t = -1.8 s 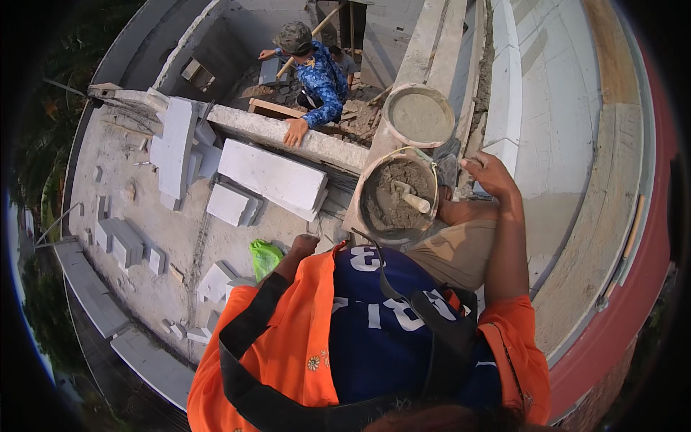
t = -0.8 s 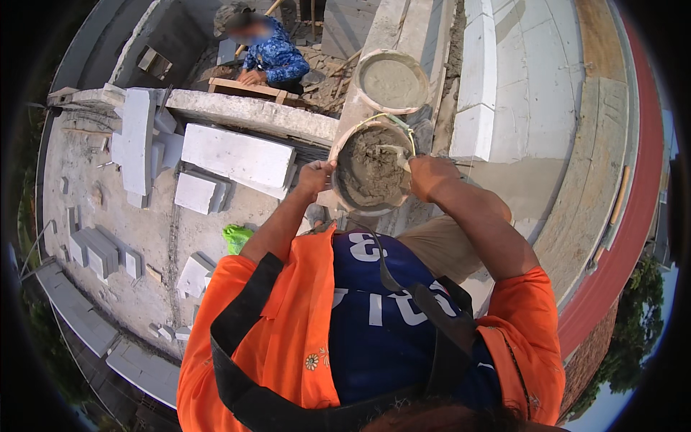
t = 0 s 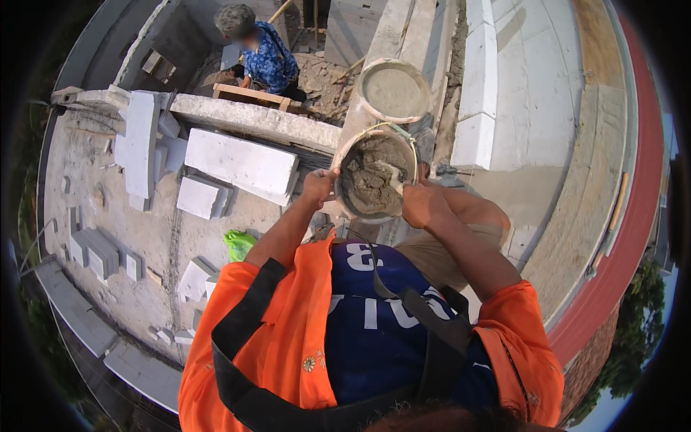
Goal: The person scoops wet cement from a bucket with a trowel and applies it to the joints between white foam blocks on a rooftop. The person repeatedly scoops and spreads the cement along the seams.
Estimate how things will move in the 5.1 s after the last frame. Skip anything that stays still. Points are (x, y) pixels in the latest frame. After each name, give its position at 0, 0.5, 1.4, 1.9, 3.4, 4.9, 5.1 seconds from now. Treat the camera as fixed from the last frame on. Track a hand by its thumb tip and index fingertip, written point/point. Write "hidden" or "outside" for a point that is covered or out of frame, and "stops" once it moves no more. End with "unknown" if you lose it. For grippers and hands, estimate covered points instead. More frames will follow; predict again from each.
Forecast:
masonry trowel with pale handle: (393, 176) (379, 176) (383, 178) (401, 177) (382, 204) (366, 166) (368, 171)
right hand: (410, 201)/(411, 193) (389, 206)/(394, 197) (393, 208)/(392, 205) (394, 189)/(398, 191) (384, 224)/(390, 230) (368, 162)/(373, 160) (366, 158)/(372, 157)

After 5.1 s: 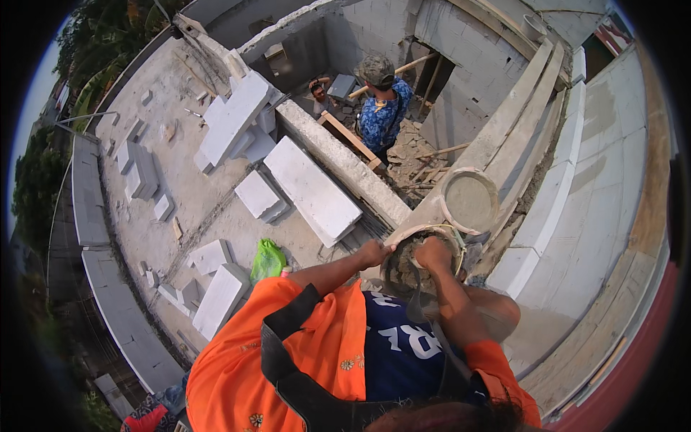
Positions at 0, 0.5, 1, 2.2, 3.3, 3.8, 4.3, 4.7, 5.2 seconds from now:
masonry trowel with pale handle: (418, 259) (421, 252) (419, 258) (421, 271) (421, 271) (421, 271) (419, 275) (442, 275) (413, 287)
right hand: (421, 248)/(426, 248) (423, 245)/(429, 244) (421, 256)/(427, 255) (429, 283)/(442, 284) (433, 281)/(439, 284) (446, 261)/(455, 263) (423, 294)/(424, 292) (448, 289)/(452, 286) (410, 291)/(410, 300)

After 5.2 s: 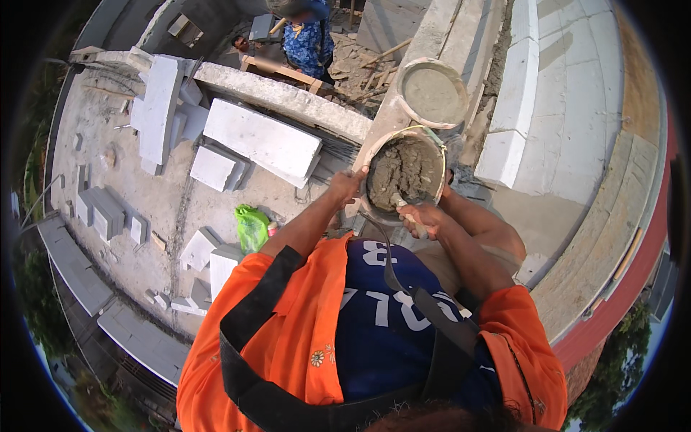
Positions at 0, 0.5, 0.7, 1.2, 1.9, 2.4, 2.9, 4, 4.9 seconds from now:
masonry trowel with pale handle: (401, 204) (404, 199) (407, 209) (397, 185) (396, 183) (416, 199) (416, 191) (415, 199) (414, 190)
right hand: (399, 209)/(403, 218) (415, 197)/(407, 212) (419, 206)/(410, 220) (404, 183)/(395, 192) (397, 179)/(388, 190) (429, 203)/(426, 215) (426, 207)/(433, 190) (424, 205)/(414, 214) (411, 206)/(419, 207)

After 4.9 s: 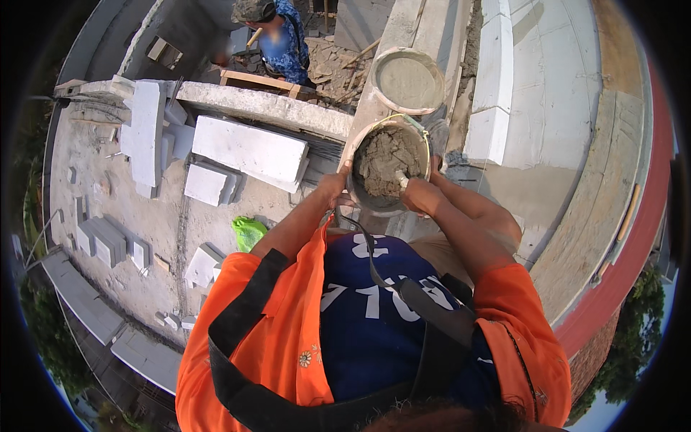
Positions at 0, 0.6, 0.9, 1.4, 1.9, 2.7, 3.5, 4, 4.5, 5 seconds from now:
masonry trowel with pale handle: (401, 178) (408, 182) (411, 187) (409, 201) (408, 200) (409, 185) (377, 178) (378, 183) (380, 177) (390, 176)
left hand: (348, 160)/(349, 178) (349, 161)/(348, 180) (349, 161)/(349, 179) (346, 162)/(348, 179) (347, 162)/(346, 177) (347, 163)/(344, 177) (378, 196)/(377, 203) (373, 200)/(372, 206) (374, 205)/(364, 207) (382, 211)/(379, 201)
right hand: (399, 194)/(409, 195) (422, 210)/(426, 204) (421, 215)/(426, 207) (405, 232)/(416, 226) (400, 238)/(411, 234) (396, 229)/(398, 227) (407, 203)/(412, 213) (395, 207)/(399, 215) (381, 195)/(375, 208) (386, 196)/(380, 196)

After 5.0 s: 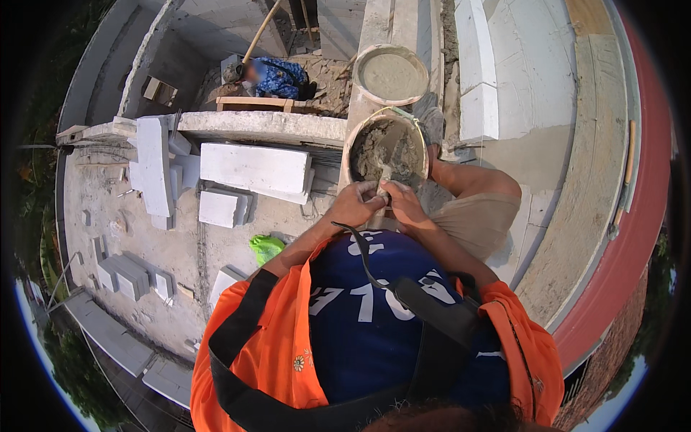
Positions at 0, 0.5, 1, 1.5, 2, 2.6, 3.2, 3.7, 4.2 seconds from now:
masonry trowel with pale handle: (387, 165) (411, 181) (389, 190) (393, 183) (388, 181) (391, 184) (398, 180) (438, 145) (436, 140)
left hand: (383, 199)/(380, 192) (346, 166)/(341, 165) (350, 164)/(349, 169) (350, 164)/(350, 168) (351, 165)/(350, 169) (349, 165)/(350, 170) (342, 169)/(342, 175) stops
right hand: (387, 186)/(381, 187) (409, 207)/(412, 208) (392, 209)/(396, 208) (399, 199)/(403, 199) (398, 199)/(406, 196) (396, 200)/(401, 199) (410, 197)/(415, 196) (435, 170)/(440, 172) (437, 153)/(440, 153)

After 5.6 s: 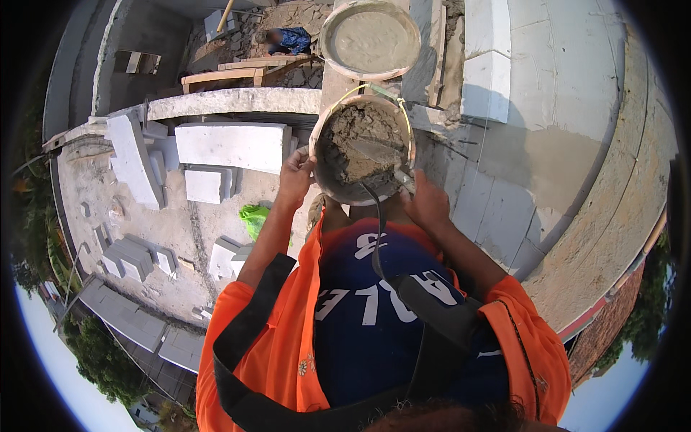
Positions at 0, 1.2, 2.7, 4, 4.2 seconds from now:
masonry trowel with pale handle: (387, 158) (367, 178) (416, 127) (443, 76) (433, 45)
left hand: (314, 154)/(316, 152) (316, 141)/(320, 149) (305, 146)/(307, 150) (309, 120)/(308, 119) (313, 51)/(319, 58)
right hand: (408, 192)/(417, 176) (389, 200)/(393, 182) (429, 107)/(426, 110) (426, 104)/(426, 104) (420, 56)/(418, 54)

